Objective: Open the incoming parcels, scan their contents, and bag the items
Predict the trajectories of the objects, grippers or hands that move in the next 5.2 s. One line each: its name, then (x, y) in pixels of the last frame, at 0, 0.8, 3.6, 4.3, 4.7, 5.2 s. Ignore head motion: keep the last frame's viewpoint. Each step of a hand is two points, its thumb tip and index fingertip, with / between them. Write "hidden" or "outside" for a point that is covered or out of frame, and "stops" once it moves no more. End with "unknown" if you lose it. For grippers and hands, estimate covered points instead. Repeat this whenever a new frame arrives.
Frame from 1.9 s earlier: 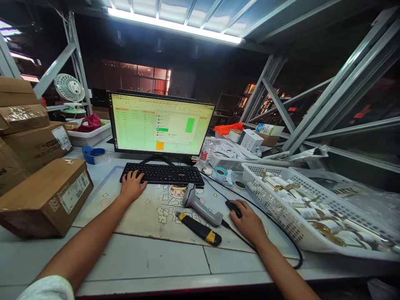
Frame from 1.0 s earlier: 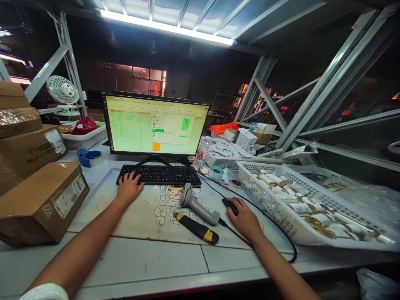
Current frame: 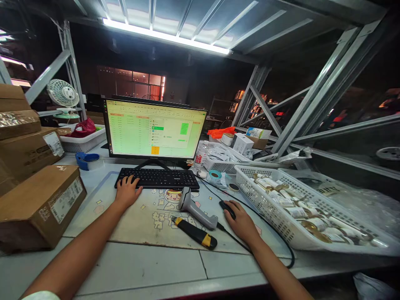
small brown cardboard parcel: (44, 206) (44, 206) (44, 206) (47, 201) (111, 204) (119, 213)
gray barcode scanner: (196, 209) (196, 209) (196, 209) (189, 207) (184, 246) (200, 215)
black computer mouse: (227, 209) (226, 211) (228, 212) (231, 218) stops
right hand: (225, 209)/(223, 202) (225, 211)/(221, 204) (224, 212)/(220, 203) (192, 214)/(195, 199) (192, 237)/(187, 217) (199, 216)/(201, 206)

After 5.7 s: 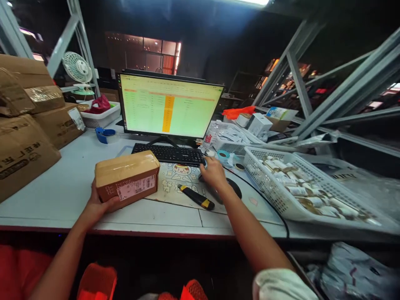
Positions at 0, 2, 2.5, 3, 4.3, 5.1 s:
small brown cardboard parcel: (127, 179) (136, 179) (136, 180) (134, 177) (130, 193) (126, 187)
black and yellow utility knife: (197, 197) (197, 197) (197, 197) (197, 197) (182, 196) (184, 250)
left hand: (121, 196)/(103, 175) (120, 197)/(102, 174) (120, 197)/(102, 173) (120, 198)/(104, 175) (112, 208)/(114, 190) (115, 205)/(107, 188)

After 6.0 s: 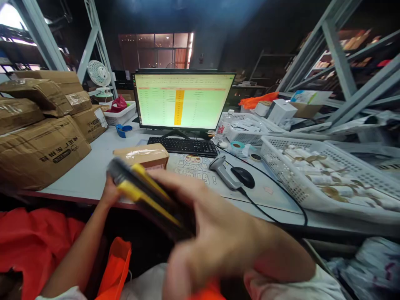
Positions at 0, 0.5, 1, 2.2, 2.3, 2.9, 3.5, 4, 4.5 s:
black and yellow utility knife: (173, 166) (170, 161) (158, 161) (192, 161) (193, 168) (196, 180) stops
light blue and pink product box: hidden hidden hidden hidden hidden hidden (126, 151) (126, 151) (141, 158)

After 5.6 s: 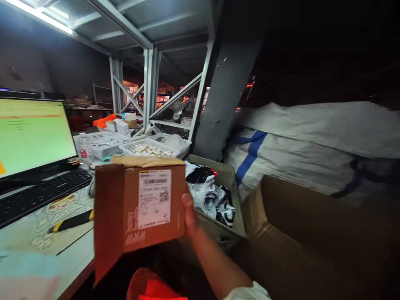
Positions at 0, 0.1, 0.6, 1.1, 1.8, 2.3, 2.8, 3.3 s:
small brown cardboard parcel: (145, 207) (170, 181) (331, 53) hidden hidden hidden hidden hidden
gray barcode scanner: (91, 188) (91, 188) (91, 188) (91, 188) (95, 185) outside (88, 183) (104, 188)
right hand: (183, 196)/(171, 176) (212, 196)/(214, 162) (229, 109)/(231, 110) (115, 192)/(110, 183) (94, 191)/(100, 187) outside/(35, 230) (86, 191)/(94, 189) (73, 184)/(72, 179)

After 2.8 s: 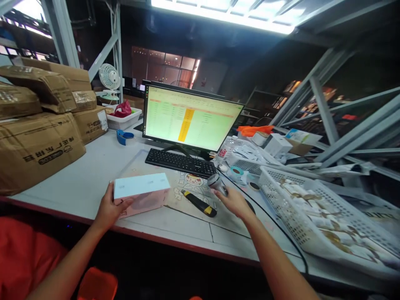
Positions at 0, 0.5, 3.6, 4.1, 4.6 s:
gray barcode scanner: (217, 184) (222, 197) (222, 197) (222, 197) hidden
right hand: (215, 190)/(219, 193) (209, 176)/(208, 171) unknown

